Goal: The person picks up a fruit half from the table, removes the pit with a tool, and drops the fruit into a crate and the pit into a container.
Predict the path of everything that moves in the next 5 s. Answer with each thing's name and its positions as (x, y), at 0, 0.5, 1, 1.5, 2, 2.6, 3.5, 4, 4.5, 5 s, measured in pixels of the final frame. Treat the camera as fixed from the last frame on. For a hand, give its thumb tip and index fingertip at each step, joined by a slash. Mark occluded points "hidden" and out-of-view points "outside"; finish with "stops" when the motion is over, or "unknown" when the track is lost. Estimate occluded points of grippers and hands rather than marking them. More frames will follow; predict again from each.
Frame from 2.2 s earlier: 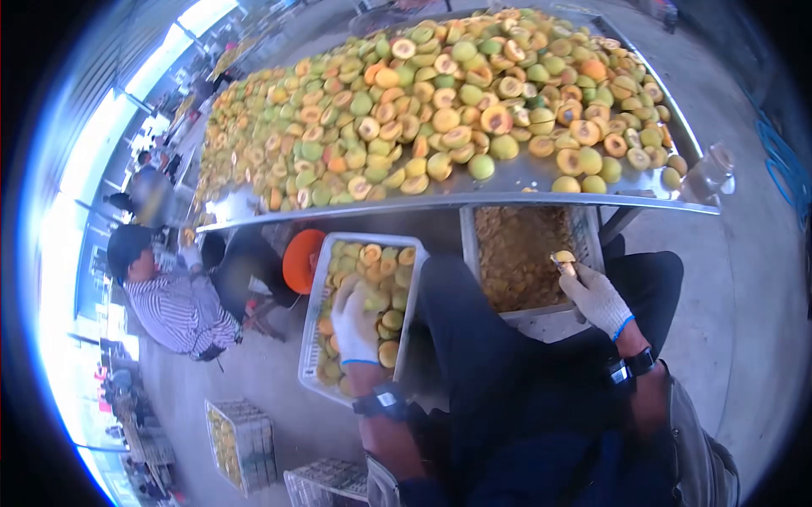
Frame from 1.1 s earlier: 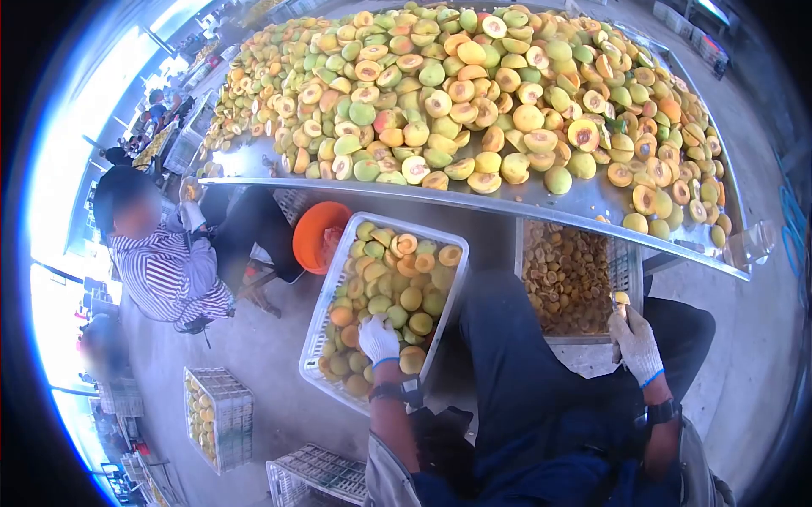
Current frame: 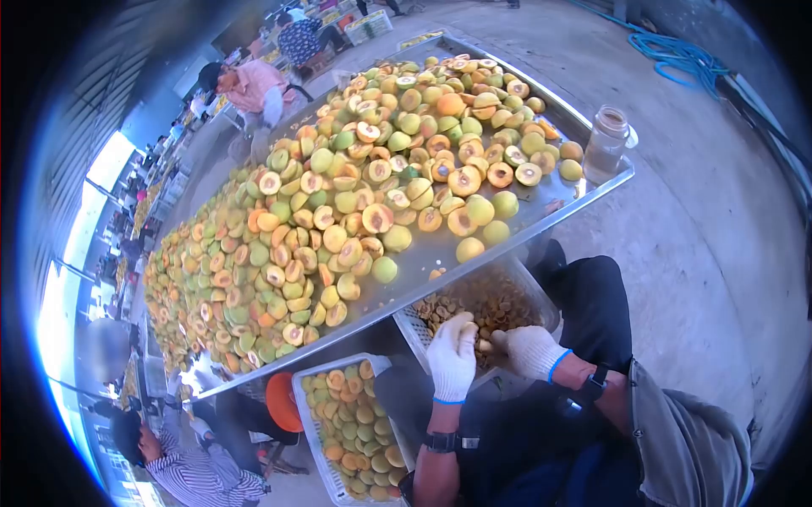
metal pitting tool: (490, 345) (504, 311) (525, 304) (484, 318) (477, 327) (474, 336) (477, 332) (475, 338) (477, 342) (484, 336)
yellow peach half: (469, 250) (472, 242) (443, 245) (448, 311) (453, 322) (459, 329) (459, 328) (459, 331) (462, 336) (458, 329)
left hand: (471, 327)/(465, 316) (485, 241)/(463, 241) (443, 240)/(450, 238) (415, 311)/(445, 289) (425, 317)/(450, 301) (421, 323)/(456, 309) (421, 324)/(455, 308) (426, 320)/(457, 311) (429, 321)/(461, 316) (426, 318)/(452, 307)
right hand: (498, 355)/(504, 346) (503, 327)/(514, 325) (522, 312)/(526, 318) (492, 337)/(499, 329) (482, 342)/(496, 331) (476, 356)/(488, 336) (483, 349)/(489, 321) (478, 355)/(484, 320) (479, 360)/(481, 317) (484, 358)/(487, 334)

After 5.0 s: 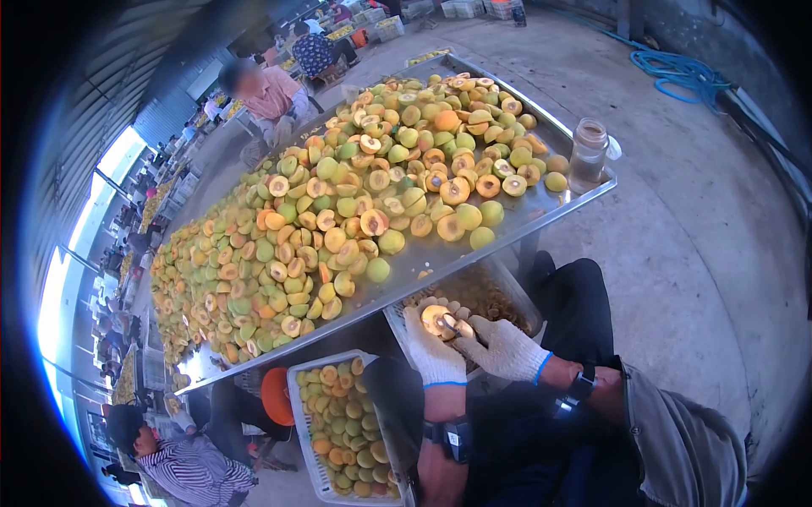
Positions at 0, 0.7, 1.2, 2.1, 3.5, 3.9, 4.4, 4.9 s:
metal pitting tool: (459, 326) (457, 328) (480, 313) (443, 348) (440, 357) (444, 358) stops
yellow peach half: (438, 321) (443, 325) (437, 339) (428, 349) (428, 348) (430, 347) stops
left hand: (408, 309)/(433, 300) (454, 326)/(446, 311) (402, 332)/(431, 317) (389, 346)/(424, 329) (398, 336)/(422, 327) (389, 338)/(425, 331) (383, 330)/(435, 330) (388, 329)/(441, 329)
right hand: (457, 345)/(464, 326) (456, 346)/(471, 332) (472, 330)/(480, 341) (448, 361)/(462, 352) (438, 366)/(445, 350) (444, 368)/(450, 357) (446, 370)/(445, 366) (448, 362)/(468, 388)

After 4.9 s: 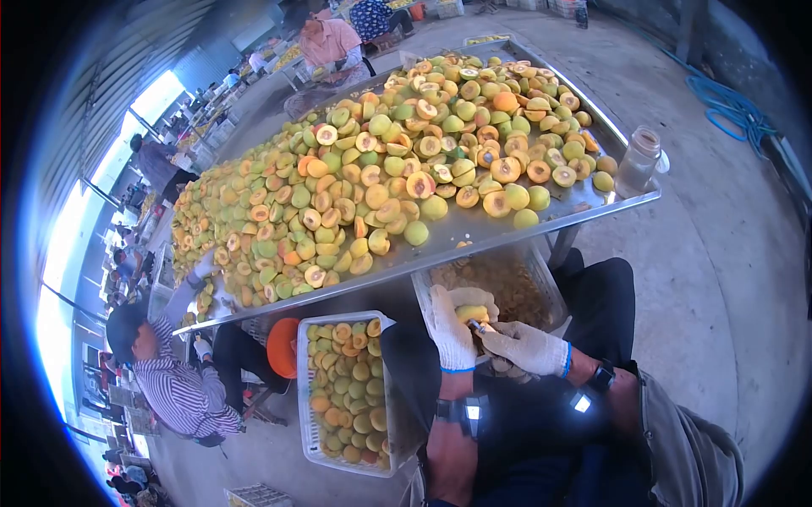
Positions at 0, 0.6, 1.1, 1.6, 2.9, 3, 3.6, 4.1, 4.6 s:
metal pitting tool: (481, 328) (493, 324) (502, 327) (501, 321) (499, 312) (497, 310) (516, 299) (511, 299) (477, 307)
yellow peach half: (472, 314) (483, 312) (503, 311) (489, 301) (317, 445) (314, 445) hidden hidden hidden
green peach half: (416, 233) (416, 233) (416, 233) (416, 233) (416, 233) (416, 233) (416, 233) (417, 222) (453, 301)
left hand: (428, 288)/(479, 298) (449, 290)/(490, 295) (475, 275)/(512, 303) (452, 274)/(491, 281) (326, 453)/(321, 454) (325, 452)/(320, 452) (397, 243)/(389, 239) (420, 222)/(413, 219) (420, 292)/(450, 278)
right hand: (482, 332)/(495, 362) (494, 331)/(505, 354) (505, 335)/(516, 356) (511, 318)/(519, 346) (497, 300)/(503, 321) (496, 300)/(502, 321) (514, 297)/(513, 318) (510, 305)/(510, 322) (480, 324)/(492, 324)

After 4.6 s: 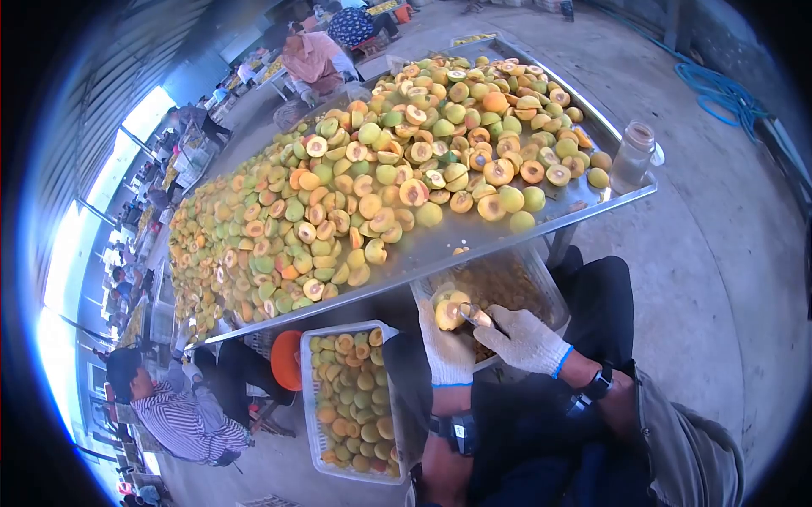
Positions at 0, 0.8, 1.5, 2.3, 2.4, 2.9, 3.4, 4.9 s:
metal pitting tool: (476, 316) (496, 311) (499, 327) (483, 326) (480, 330) (480, 335) (483, 337) (492, 337)
green peach half: (452, 311) (477, 326) (463, 321) (470, 321) (469, 324) (469, 326) (475, 322) (482, 322)
left hand: (418, 303)/(447, 287) (446, 312)/(474, 295) (425, 318)/(462, 302) (441, 311)/(465, 302) (442, 313)/(464, 304) (444, 311)/(468, 304) (444, 301)/(475, 301) (453, 301)/(498, 312)
right hand: (479, 333)/(492, 331) (486, 321)/(493, 310) (501, 338)/(514, 328) (482, 337)/(494, 332) (480, 340)/(491, 334) (480, 347)/(485, 346) (482, 349)/(489, 372) (488, 347)/(490, 362)

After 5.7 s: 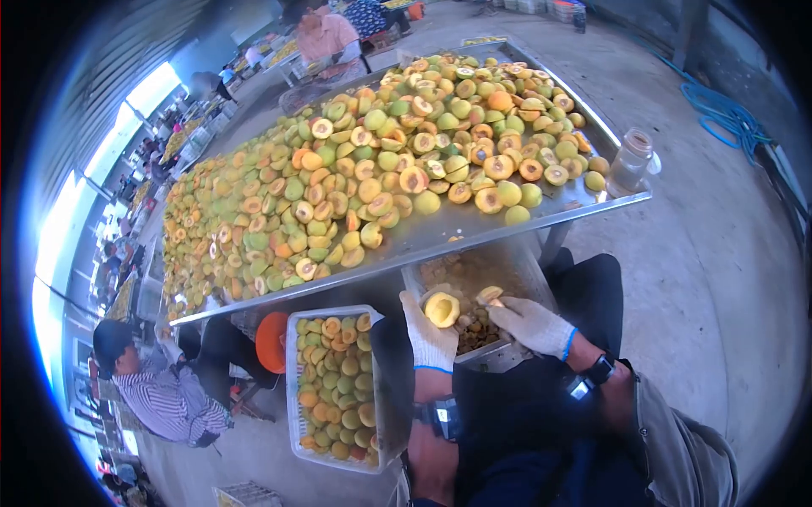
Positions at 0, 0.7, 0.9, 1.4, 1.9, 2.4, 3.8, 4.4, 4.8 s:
metal pitting tool: (495, 303) (491, 316) (493, 314) (471, 318) (482, 310) (494, 318) (505, 281) (492, 285) (492, 291)
green peach half: (441, 309) (317, 424) hidden hidden hidden hidden hidden hidden hidden
yellow peach half: (507, 194) (507, 194) (507, 194) (507, 194) (507, 194) (507, 194) (473, 275) (476, 283) (477, 287)
peach pit: (488, 294) (487, 309) (488, 308) (466, 312) (476, 303) hidden hidden hidden hidden
left hand: (402, 291)/(443, 286) (319, 417)/(310, 418) (298, 428)/(279, 435) (316, 430)/(305, 428) (382, 329)/(374, 316) (487, 282)/(481, 270) (446, 262)/(472, 252) (456, 267)/(477, 262) (458, 268)/(479, 265)
right hand: (493, 311)/(492, 318) (489, 317)/(498, 332) (490, 317)/(498, 332) (467, 323)/(475, 334) (477, 323)/(493, 325) (492, 328)/(502, 320) (507, 295)/(514, 298) (493, 294)/(495, 288) (492, 301)/(495, 300)

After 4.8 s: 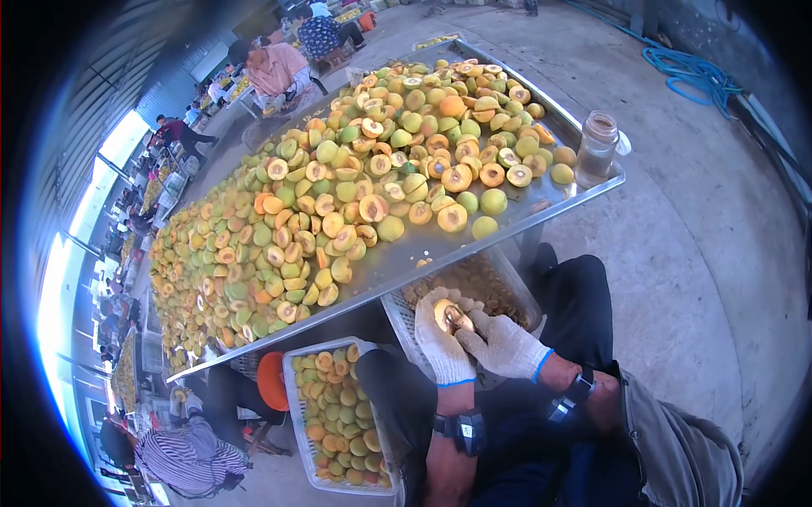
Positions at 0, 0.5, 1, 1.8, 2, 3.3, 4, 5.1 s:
metal pitting tool: (459, 319) (460, 331) (459, 336) (481, 318) hidden hidden (478, 313) (442, 322)
yellow peach half: (447, 314) (450, 317) (457, 323) (452, 310) (422, 306) hidden hidden hidden
yellow peach half: (327, 295) (327, 295) (327, 295) (327, 295) (327, 295) (327, 295) (329, 288) (421, 323)
left hand: (422, 300)/(445, 293) (428, 303)/(454, 300) (441, 306)/(470, 315) (423, 294)/(450, 289) (394, 302)/(414, 291) (327, 443)/(325, 443) (338, 285)/(317, 289) (394, 327)/(410, 297)
right hand: (459, 331)/(465, 326) (461, 341)/(464, 350) (464, 339)/(483, 364) (481, 313)/(488, 339) (494, 290)/(495, 313) (467, 317)/(469, 337) (476, 312)/(478, 330) (443, 336)/(450, 323)

